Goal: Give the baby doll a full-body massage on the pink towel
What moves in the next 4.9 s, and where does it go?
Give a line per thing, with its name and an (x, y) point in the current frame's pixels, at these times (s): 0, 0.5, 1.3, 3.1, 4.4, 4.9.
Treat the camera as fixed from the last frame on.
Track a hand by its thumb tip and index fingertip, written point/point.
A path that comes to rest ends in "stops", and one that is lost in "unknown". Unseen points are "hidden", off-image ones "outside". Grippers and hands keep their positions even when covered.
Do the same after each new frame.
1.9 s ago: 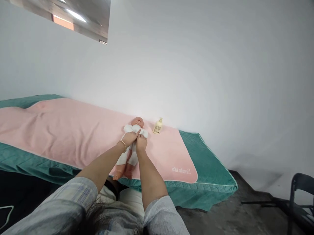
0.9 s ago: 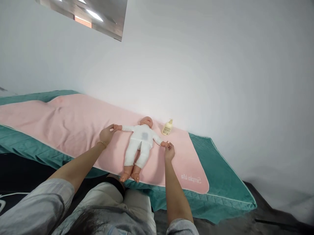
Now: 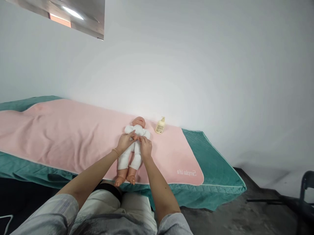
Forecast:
left hand: (135, 138)/(136, 130) (108, 133)/(108, 134) (135, 133)/(135, 130) (126, 127)/(125, 125) (111, 129)/(109, 130) (127, 116)/(127, 117)
right hand: (142, 139)/(140, 135) (162, 147)/(163, 144) (152, 135)/(152, 131) (154, 133)/(156, 131) (161, 141)/(164, 143) (155, 124)/(154, 123)

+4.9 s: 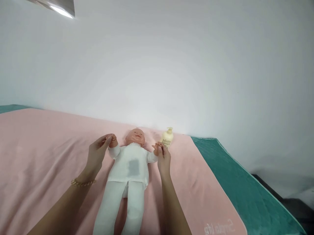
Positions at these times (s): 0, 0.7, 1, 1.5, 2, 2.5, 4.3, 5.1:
left hand: (112, 137)/(113, 136) (121, 132)/(121, 139) (120, 132)/(119, 132) (98, 181)/(95, 168) (99, 171)/(96, 160) (119, 130)/(119, 132) (93, 173)/(90, 164) (122, 135)/(123, 137)
right hand: (160, 145)/(157, 142) (152, 135)/(150, 138) (153, 138)/(153, 137) (153, 184)/(154, 171) (159, 174)/(158, 167) (154, 136)/(152, 135) (158, 175)/(157, 167) (152, 135)/(151, 136)

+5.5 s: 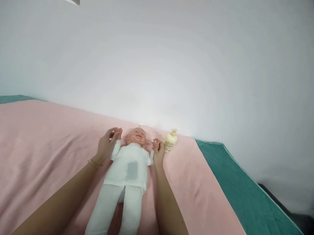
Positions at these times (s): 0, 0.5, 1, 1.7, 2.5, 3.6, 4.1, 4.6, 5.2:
right hand: (155, 141)/(155, 140) (151, 187)/(154, 176) (159, 180)/(159, 171) (154, 137)/(151, 141) (158, 159)/(160, 152) unknown

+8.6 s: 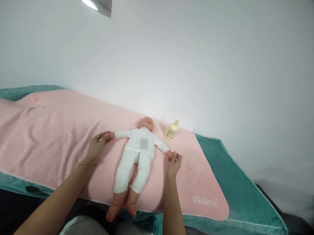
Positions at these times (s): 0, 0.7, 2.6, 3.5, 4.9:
left hand: (110, 133)/(111, 132) (113, 137)/(111, 132) (113, 211)/(109, 194) (133, 139)/(133, 134) (115, 183)/(121, 174)
right hand: (175, 151)/(173, 154) (169, 151)/(172, 154) (171, 152)/(171, 154) (145, 149)/(143, 142) (174, 146)/(174, 147)

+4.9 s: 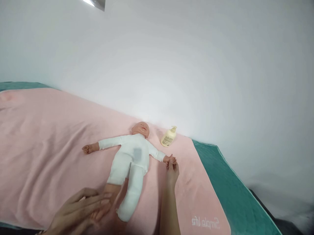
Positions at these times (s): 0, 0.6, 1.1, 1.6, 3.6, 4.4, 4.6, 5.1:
left hand: (96, 212)/(104, 201) (118, 160)/(121, 152) outside/(95, 221) unknown
right hand: (171, 157)/(171, 157) (145, 161)/(143, 154) (172, 161)/(173, 159) (171, 161)/(172, 160) (170, 164)/(170, 164) (141, 162)/(139, 154) (150, 160)/(151, 154) (171, 166)/(172, 165)

